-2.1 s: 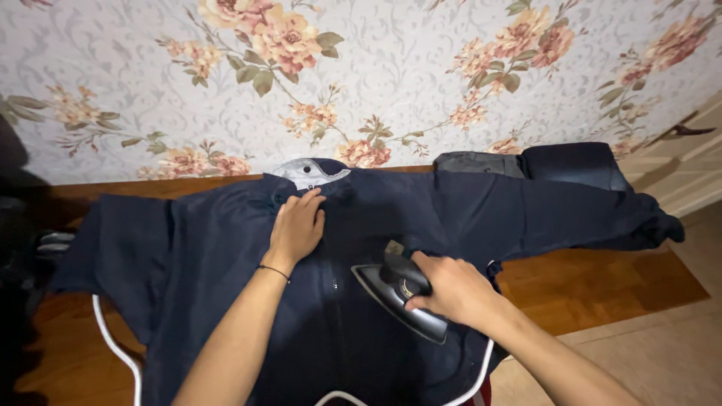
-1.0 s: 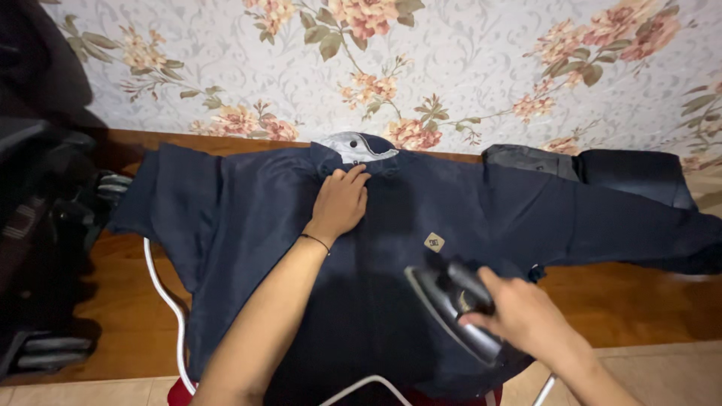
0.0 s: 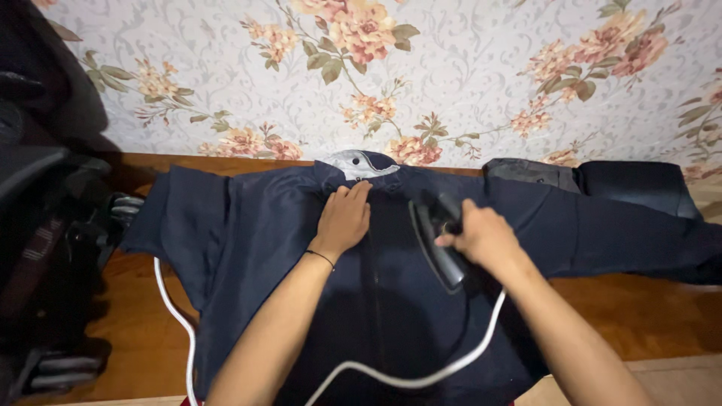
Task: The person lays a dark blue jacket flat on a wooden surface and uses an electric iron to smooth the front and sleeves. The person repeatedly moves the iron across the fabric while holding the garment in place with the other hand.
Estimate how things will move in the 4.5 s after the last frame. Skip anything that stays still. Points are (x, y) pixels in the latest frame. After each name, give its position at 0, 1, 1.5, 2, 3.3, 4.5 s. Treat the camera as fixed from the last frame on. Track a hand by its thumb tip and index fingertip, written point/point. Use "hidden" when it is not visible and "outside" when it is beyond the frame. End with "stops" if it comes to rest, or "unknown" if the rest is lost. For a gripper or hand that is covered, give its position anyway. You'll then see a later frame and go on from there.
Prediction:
black and silver electric iron: (440, 239) (442, 203) (455, 239) (449, 253) (380, 231) (395, 279)
left hand: (368, 207)/(370, 186) (369, 209)/(368, 191) (370, 209)/(369, 192) (370, 207)/(370, 190) (317, 173)/(326, 170) (327, 174)/(328, 178)
right hand: (437, 242)/(468, 218) (434, 205)/(460, 195) (452, 251)/(481, 223) (447, 263)/(474, 235) (376, 238)/(403, 207) (451, 167)/(440, 180)

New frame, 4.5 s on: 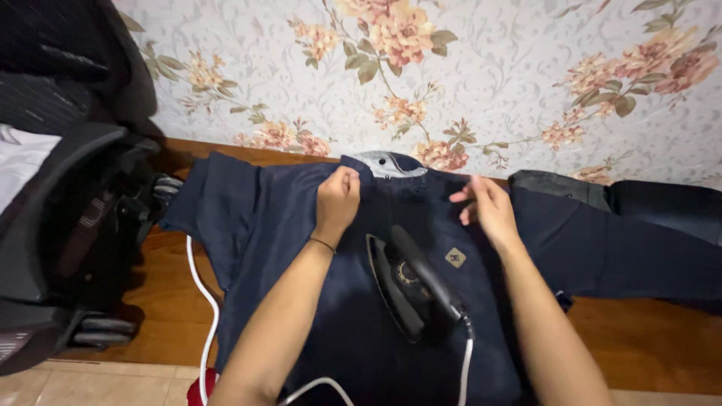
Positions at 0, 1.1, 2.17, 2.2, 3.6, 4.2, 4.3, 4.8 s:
black and silver electric iron: (411, 281) (399, 260) (286, 271) (290, 272) (311, 244) (377, 260) (371, 253) (370, 253)
left hand: (353, 172)/(353, 176) (419, 261)/(408, 262) (316, 252)/(292, 244) (322, 260)/(298, 250) (340, 224)/(316, 214) (405, 232)/(380, 238) (400, 223)/(375, 230) (395, 226)/(371, 231)
right hand: (476, 176)/(464, 187) (477, 186)/(466, 203) (460, 193)/(459, 206) (460, 193)/(459, 206) (459, 194)/(458, 208) (466, 190)/(456, 209) stops

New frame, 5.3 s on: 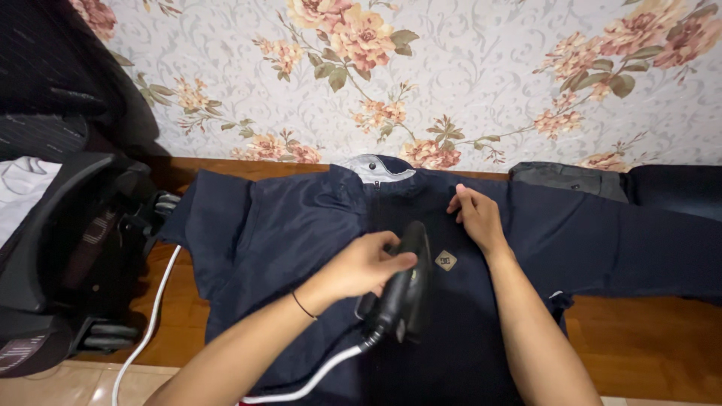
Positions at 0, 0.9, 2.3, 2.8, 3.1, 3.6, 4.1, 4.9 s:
black and silver electric iron: (404, 284) (437, 300) (434, 290) (461, 268) (440, 300) (433, 272) (440, 243) (462, 276)
left hand: (413, 258)/(404, 259) (407, 201)/(399, 209) (390, 186)/(388, 177) (380, 178)/(380, 178) (376, 171)/(377, 173) (384, 180)/(386, 173) (394, 191)/(391, 182) (390, 189)/(386, 181)
right hand: (459, 187)/(452, 206) (461, 185)/(452, 203) (423, 288)/(470, 277) (478, 265)/(486, 242) (426, 299)/(442, 253) (426, 276)/(444, 236) (430, 248)/(455, 216) (450, 279)/(485, 251)

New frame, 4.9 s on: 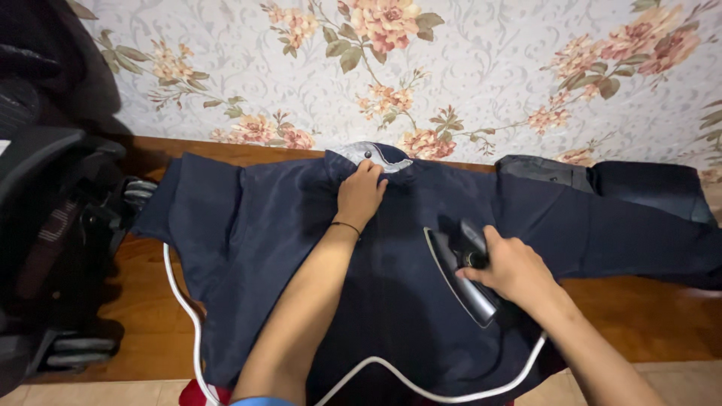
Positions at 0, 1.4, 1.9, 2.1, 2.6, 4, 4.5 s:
black and silver electric iron: (465, 268) (442, 306) (450, 296) (463, 292) (460, 294) (490, 249) (446, 253)
left hand: (386, 182)/(381, 173) (363, 172)/(375, 170) (368, 174)/(375, 175) stops
right hand: (458, 273)/(490, 244) (443, 313)/(464, 278) (446, 305)/(469, 269) (490, 252)/(497, 250) (488, 288)/(499, 264) (487, 257)/(527, 235) (449, 260)/(478, 229)

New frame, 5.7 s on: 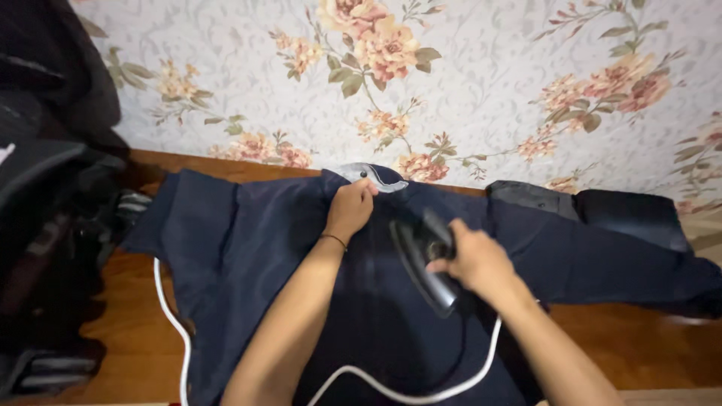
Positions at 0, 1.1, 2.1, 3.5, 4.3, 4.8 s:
black and silver electric iron: (426, 261) (440, 226) (427, 307) (429, 301) (456, 302) (474, 297)
left hand: (368, 183)/(374, 186) (365, 183)/(366, 175) (366, 183)/(368, 174) (368, 187)/(371, 188) (383, 211)/(371, 189) (378, 213)/(374, 185)
right hand: (434, 261)/(460, 228) (439, 230)/(468, 208) (435, 316)/(452, 282) (464, 203)/(468, 192) (463, 314)/(481, 276) (485, 314)/(508, 280)

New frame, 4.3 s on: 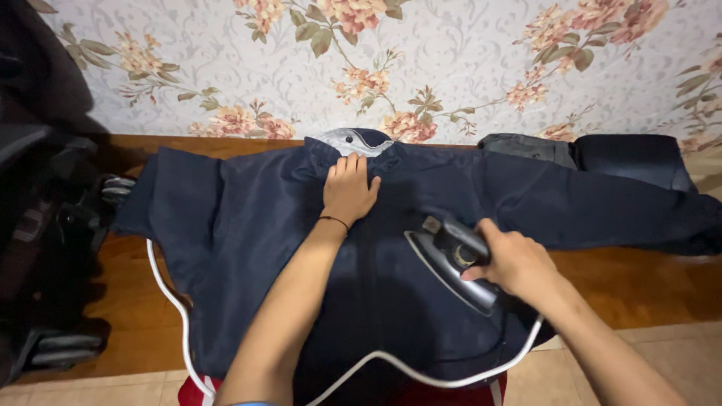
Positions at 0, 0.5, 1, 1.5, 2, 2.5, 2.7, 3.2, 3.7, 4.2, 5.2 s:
black and silver electric iron: (456, 265) (474, 258) (451, 259) (460, 261) (469, 278) (438, 299) (453, 300) (458, 256) (443, 228) (433, 233) (444, 229)
left hand: (377, 180)/(363, 158) (372, 182)/(365, 154) (370, 185)/(364, 157) (371, 182)/(366, 154) (364, 179)/(358, 171) (365, 177)/(361, 175) (358, 173)/(355, 174) (353, 170)/(351, 170) (354, 170)/(352, 171) (355, 174)/(354, 171) (356, 176)/(356, 172)
right hand: (463, 276)/(479, 237) (484, 275)/(508, 239) (459, 268)/(479, 230) (470, 277)/(488, 236) (481, 290)/(501, 253) (451, 310)/(460, 269) (461, 314)/(468, 271) (459, 268)/(481, 235) (441, 241)/(469, 208) (435, 240)/(462, 208) (445, 239)/(473, 206)

